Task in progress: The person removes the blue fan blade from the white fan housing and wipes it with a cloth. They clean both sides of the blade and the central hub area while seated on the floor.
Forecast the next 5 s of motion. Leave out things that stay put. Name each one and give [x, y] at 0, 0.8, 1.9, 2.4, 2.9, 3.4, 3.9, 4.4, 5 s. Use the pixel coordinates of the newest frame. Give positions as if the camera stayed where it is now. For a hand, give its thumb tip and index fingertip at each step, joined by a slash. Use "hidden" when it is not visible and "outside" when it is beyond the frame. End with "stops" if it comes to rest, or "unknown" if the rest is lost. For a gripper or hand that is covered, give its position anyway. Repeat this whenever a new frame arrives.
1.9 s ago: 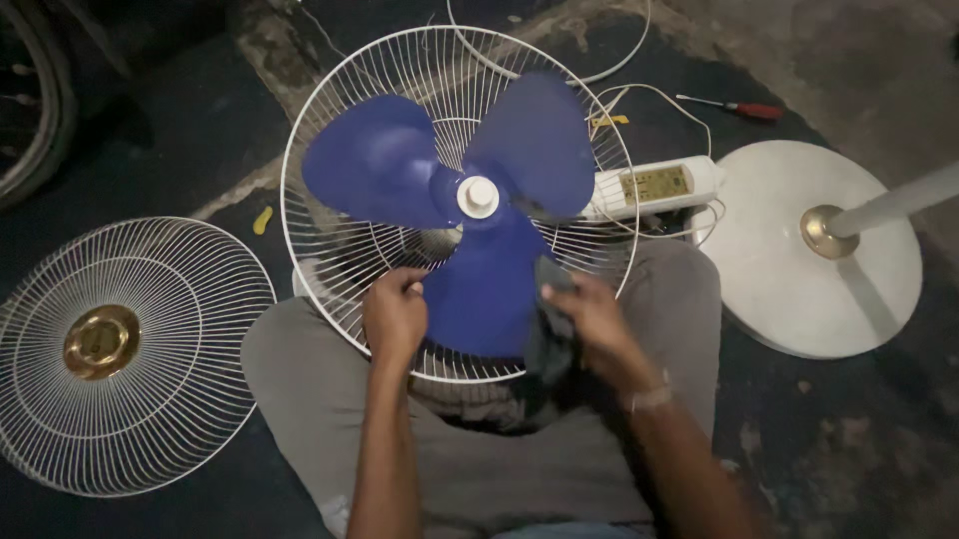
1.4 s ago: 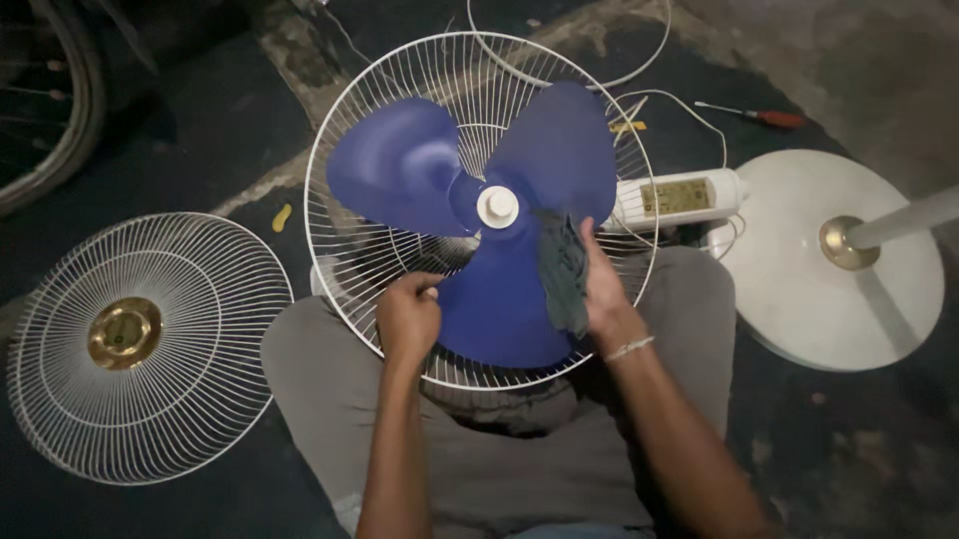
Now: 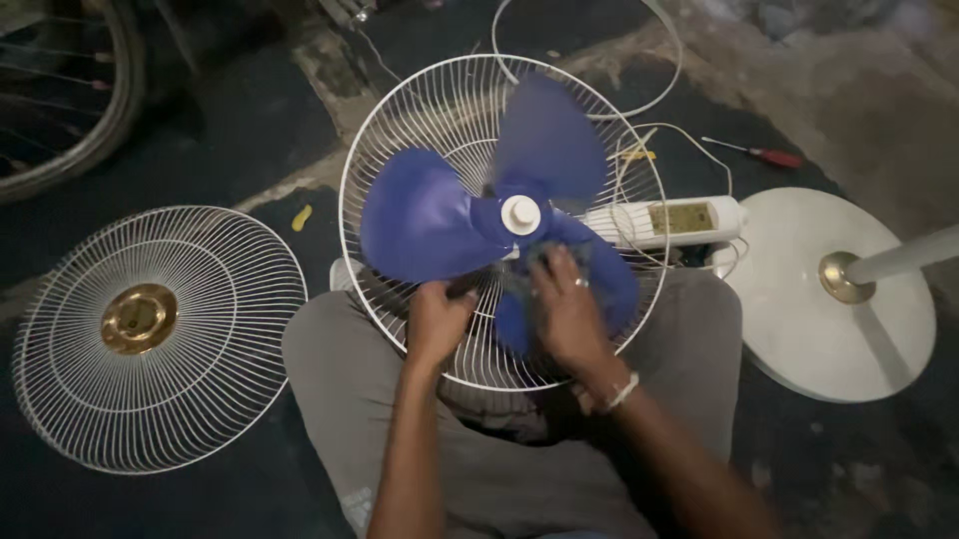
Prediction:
dark grey-green cloth: [536, 284] [503, 316] [527, 328] stops
left hand: [476, 291]/[468, 271] [470, 280]/[469, 279] [474, 302]/[484, 297] [472, 302]/[486, 297] [472, 301]/[484, 297] [472, 302]/[484, 295] [467, 301]/[480, 294] stops
right hand: [546, 296]/[537, 256] [508, 332]/[494, 309] [509, 219]/[533, 200] [505, 218]/[522, 202] [505, 221]/[519, 197] [509, 222]/[525, 197] [502, 197]/[527, 203] [499, 201]/[525, 204] [497, 204]/[525, 205]

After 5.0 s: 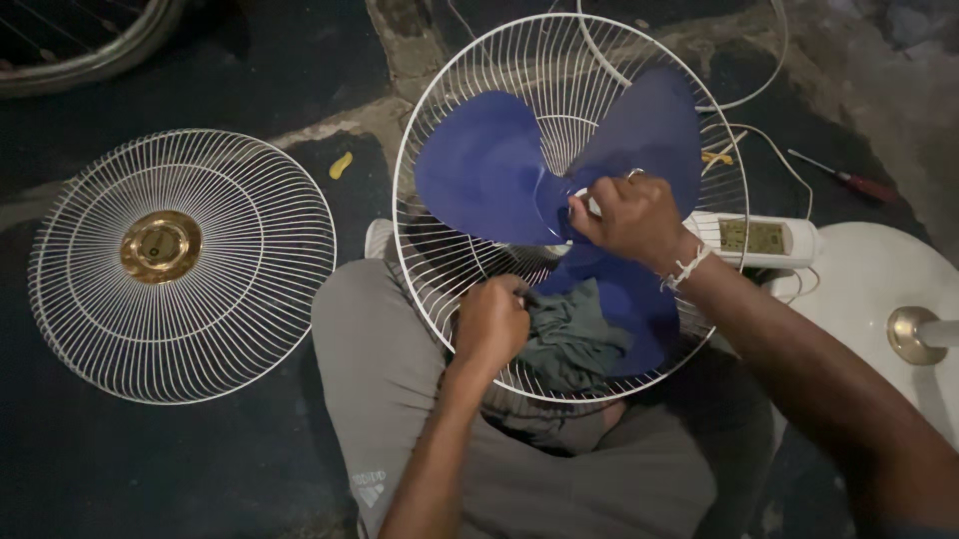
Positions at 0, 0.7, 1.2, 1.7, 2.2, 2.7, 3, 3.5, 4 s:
right hand: [573, 199]/[605, 207] [570, 191]/[606, 203] [574, 184]/[594, 195] [570, 191]/[598, 205] [578, 214]/[601, 192] [580, 198]/[605, 207] [584, 183]/[601, 188] [594, 233]/[596, 191] [595, 231]/[614, 190]

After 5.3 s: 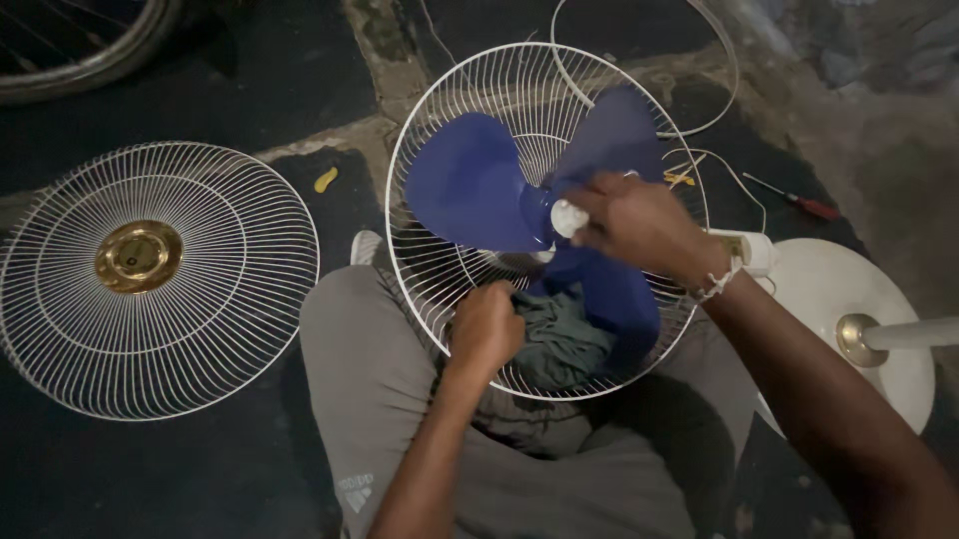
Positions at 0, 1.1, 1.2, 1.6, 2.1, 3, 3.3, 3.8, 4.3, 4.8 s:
right hand: [573, 238]/[572, 196] [573, 236]/[583, 202] [579, 237]/[576, 194] [577, 234]/[573, 201] [582, 235]/[569, 198] [580, 236]/[585, 204] [583, 241]/[576, 193] [581, 232]/[582, 202] [578, 237]/[586, 209] [582, 235]/[589, 209]

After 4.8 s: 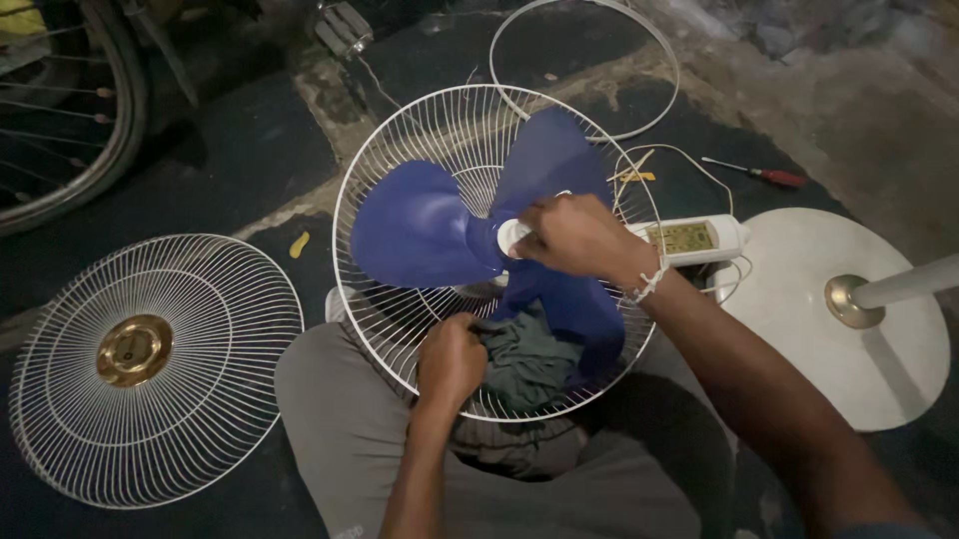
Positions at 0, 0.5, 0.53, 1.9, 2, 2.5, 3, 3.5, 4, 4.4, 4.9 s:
white blade cap nut: [515, 238] [514, 239] [514, 239] [517, 237] [518, 237] [516, 237] [518, 239] [564, 211] [645, 224] [783, 277] [766, 312]
left hand: [468, 343]/[474, 323] [469, 331]/[474, 322] [469, 331]/[474, 322] [471, 331]/[473, 318] [471, 333]/[479, 323] [471, 332]/[476, 319] [471, 331]/[477, 321] [470, 331]/[477, 317] [468, 330]/[469, 317] [462, 327]/[464, 315] [459, 321]/[460, 313]
right hand: [525, 253]/[528, 227] [532, 251]/[515, 224] [530, 252]/[517, 224] [525, 257]/[529, 225] [521, 257]/[527, 222] [523, 254]/[525, 221] [530, 259]/[511, 218] [575, 221]/[561, 193] [648, 240]/[640, 205] [778, 284]/[785, 266] [756, 316]/[769, 304]

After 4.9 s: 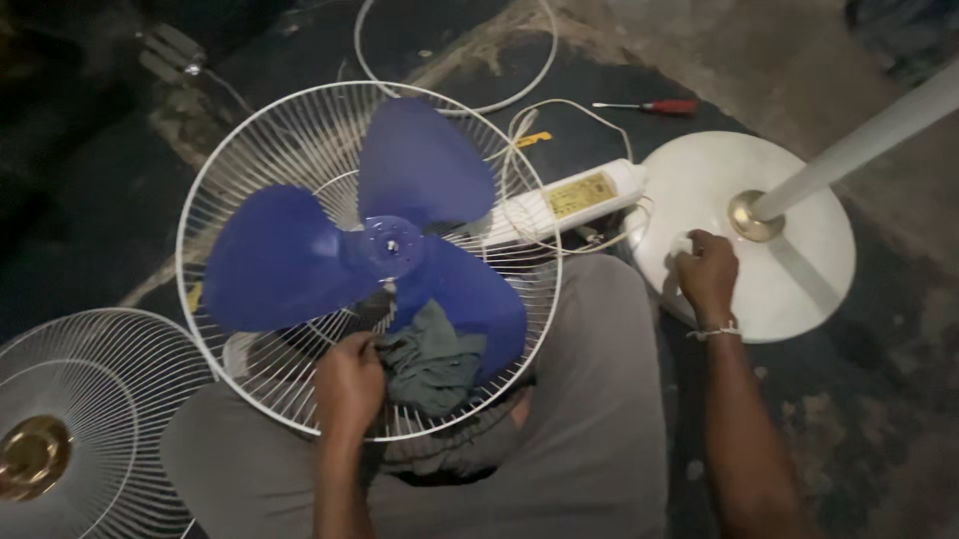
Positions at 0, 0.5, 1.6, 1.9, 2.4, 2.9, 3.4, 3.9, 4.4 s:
dark grey-green cloth: [432, 358] [432, 358] [432, 358] [432, 358] [432, 358] [432, 358] [398, 382] [384, 384] [381, 390]
left hand: [369, 344]/[371, 334] [374, 335]/[375, 331] [393, 304]/[397, 304] [347, 297]/[355, 291] [351, 298]/[358, 300] [343, 298]/[353, 300] [330, 283]/[336, 287] [324, 269]/[325, 284] [312, 267]/[325, 279]
right hand: [677, 253]/[687, 238] [666, 238]/[683, 214] [493, 274]/[490, 272] [494, 274]/[489, 276] [498, 273]/[493, 272] [494, 285]/[490, 283] [483, 315]/[474, 307] [476, 331]/[466, 317] [483, 332]/[472, 309]

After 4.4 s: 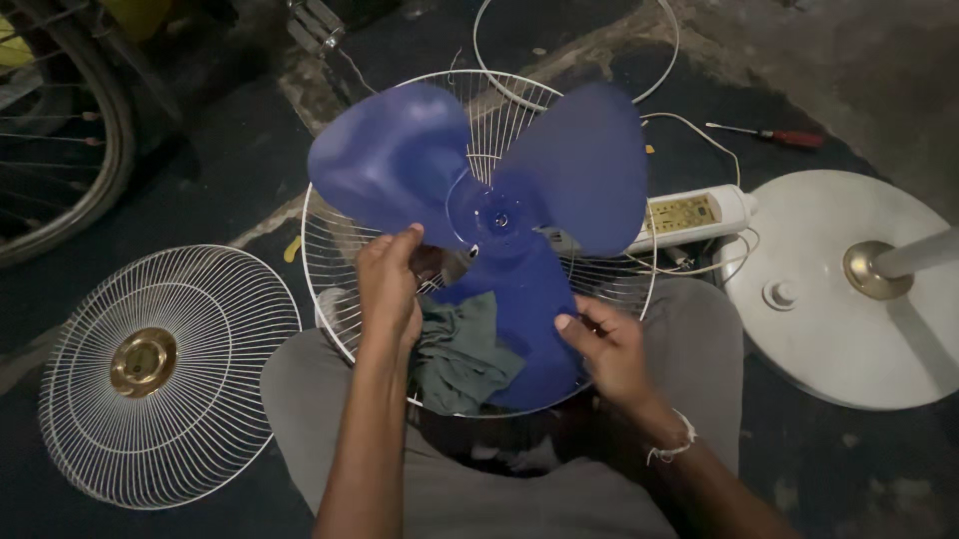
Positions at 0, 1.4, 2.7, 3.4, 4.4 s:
blue three-blade fan propeller: [498, 217] [195, 343] [250, 339] [209, 362] [216, 361]
dark grey-green cloth: [462, 353] [308, 502] [362, 494] [504, 378] [504, 378]
left hand: [416, 227]/[425, 239] [232, 403]/[213, 407] [277, 399]/[264, 399] [244, 409]/[221, 418] [250, 411]/[228, 416]
right hand: [561, 321]/[552, 297] [364, 407]/[369, 351] [389, 484]/[380, 457] [511, 253]/[520, 232] [467, 247]/[473, 228]

